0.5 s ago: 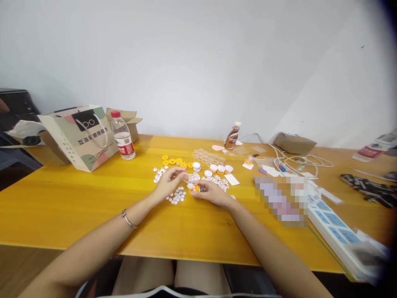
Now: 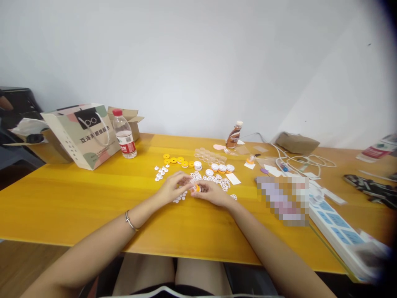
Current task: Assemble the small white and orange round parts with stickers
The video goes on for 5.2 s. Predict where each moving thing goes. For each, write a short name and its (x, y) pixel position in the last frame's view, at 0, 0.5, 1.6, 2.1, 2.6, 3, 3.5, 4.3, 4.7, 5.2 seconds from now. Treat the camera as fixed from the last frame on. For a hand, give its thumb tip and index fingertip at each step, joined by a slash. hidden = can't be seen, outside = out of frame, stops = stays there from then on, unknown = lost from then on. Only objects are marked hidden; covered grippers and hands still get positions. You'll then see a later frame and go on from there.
left hand: (192, 187)/(193, 181) (190, 188)/(189, 182) (184, 171)/(190, 172) (188, 179)/(191, 174) (186, 176)/(191, 174) (190, 179)/(190, 175) (190, 182)/(190, 177) (185, 186)/(192, 180) (186, 183)/(191, 182) (187, 183)/(192, 181)
right hand: (193, 194)/(191, 191) (188, 193)/(187, 192) (188, 187)/(186, 190) (186, 189)/(189, 192) (192, 185)/(191, 193) (188, 187)/(190, 192) (187, 189)/(186, 187) (188, 189)/(187, 192) (190, 187)/(187, 190) (192, 183)/(188, 188)

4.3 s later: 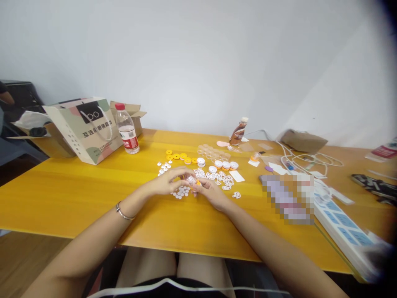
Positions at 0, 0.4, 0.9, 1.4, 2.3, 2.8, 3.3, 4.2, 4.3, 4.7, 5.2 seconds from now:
right hand: (192, 185)/(190, 188) (194, 183)/(191, 186) (196, 179)/(192, 184) (197, 179)/(194, 178) (202, 172)/(200, 186) (202, 172)/(199, 187) (200, 172)/(199, 188) (204, 170)/(200, 188) (204, 170)/(200, 188) (202, 171)/(200, 187) (199, 182)/(196, 177)

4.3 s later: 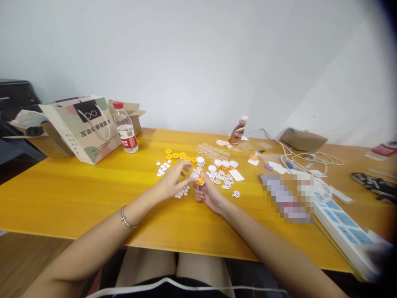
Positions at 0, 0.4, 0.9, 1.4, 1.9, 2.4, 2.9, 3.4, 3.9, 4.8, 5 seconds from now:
orange and white round assembly: (198, 178) (199, 180) (200, 179) (258, 158) (258, 160) (260, 158) (253, 159) hidden hidden (258, 163) (258, 163)
clear plastic cap: (195, 176) (195, 178) (195, 179) (255, 156) hidden hidden hidden hidden hidden hidden hidden
left hand: (194, 182)/(195, 170) (194, 182)/(195, 175) (193, 183)/(195, 169) (182, 167)/(186, 164) (155, 160)/(160, 160) (159, 160)/(160, 162) (200, 195)/(204, 197) (158, 161)/(167, 157) (163, 159)/(161, 160) (177, 169)/(177, 170) (173, 169)/(174, 171)
right hand: (203, 170)/(199, 187) (201, 171)/(199, 187) (199, 182)/(195, 177) (253, 160)/(259, 159) (257, 163)/(262, 163) (257, 157)/(266, 149) (247, 154)/(248, 149) (242, 154)/(242, 151) (241, 155)/(241, 152) (227, 161)/(226, 160) (207, 182)/(207, 182)

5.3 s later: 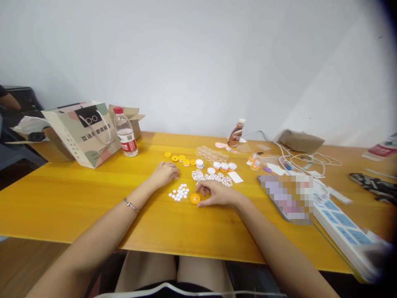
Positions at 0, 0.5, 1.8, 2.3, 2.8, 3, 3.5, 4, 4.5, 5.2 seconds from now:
orange round disc: (195, 199) (195, 196) (197, 194) (196, 195) (194, 191) stops
left hand: (177, 172)/(178, 175) (179, 172)/(177, 174) (194, 195)/(195, 195) (192, 197)/(193, 196) (191, 193)/(191, 193) (191, 193)/(192, 191) (191, 193)/(192, 192) stops
right hand: (200, 206)/(199, 194) (199, 202)/(197, 194) (199, 200)/(197, 193) (199, 198)/(196, 189) (198, 193)/(195, 190) stops

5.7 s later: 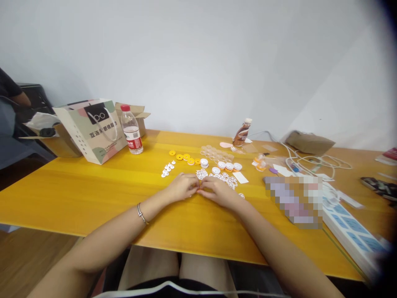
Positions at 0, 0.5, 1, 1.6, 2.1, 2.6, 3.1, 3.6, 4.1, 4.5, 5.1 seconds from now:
orange round disc: (198, 189) (200, 177) (204, 177) (201, 178) (200, 179) (201, 180) (202, 179) (199, 181) (199, 181) stops
small white button: hidden hidden hidden (189, 183) (195, 180) (197, 180) (193, 183) (192, 181) (195, 180) (196, 182) (195, 185)
left hand: (199, 188)/(198, 188) (198, 180)/(199, 178) (183, 180)/(186, 182) (187, 184)/(188, 185) (196, 181)/(195, 182) (196, 180)/(195, 182) (192, 184)/(192, 184) (191, 182)/(191, 183) (195, 180)/(194, 179) stops
right hand: (200, 191)/(200, 192) (201, 179)/(202, 176) (206, 176)/(206, 175) (202, 179)/(201, 176) (199, 183)/(199, 177) (198, 183)/(199, 179) (200, 181)/(203, 179) (199, 183)/(199, 178) (198, 184)/(199, 179) (197, 186)/(197, 179) (196, 188)/(196, 181)

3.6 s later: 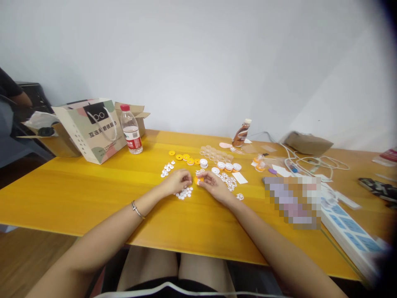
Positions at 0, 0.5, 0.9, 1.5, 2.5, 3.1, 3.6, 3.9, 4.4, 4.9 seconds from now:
orange round disc: (198, 180) (198, 181) (197, 182) (196, 183) (196, 184) (197, 184) (224, 163) (222, 164) (208, 170) (204, 174)
small white button: (192, 180) (194, 179) (196, 182) (195, 184) (195, 185) (195, 185) (222, 162) (222, 163) (208, 169) (204, 172)
white round cap: (216, 171) (216, 171) (216, 171) (216, 171) (216, 171) (216, 171) (215, 169) (214, 169) (194, 166) (196, 170)
left hand: (191, 181)/(191, 182) (195, 180)/(193, 179) (194, 179)/(194, 178) (195, 181)/(194, 181) (195, 181)/(194, 180) (196, 179)/(194, 177) (211, 171)/(216, 172) (214, 171)/(215, 173) (190, 165)/(190, 165) (194, 169)/(198, 165)
right hand: (198, 182)/(199, 178) (198, 184)/(198, 178) (196, 186)/(197, 179) (195, 188)/(196, 180) (195, 188)/(198, 180) (198, 187)/(199, 179) (224, 165)/(226, 158) (221, 168)/(223, 159) (206, 175)/(208, 166) (202, 178)/(204, 169)

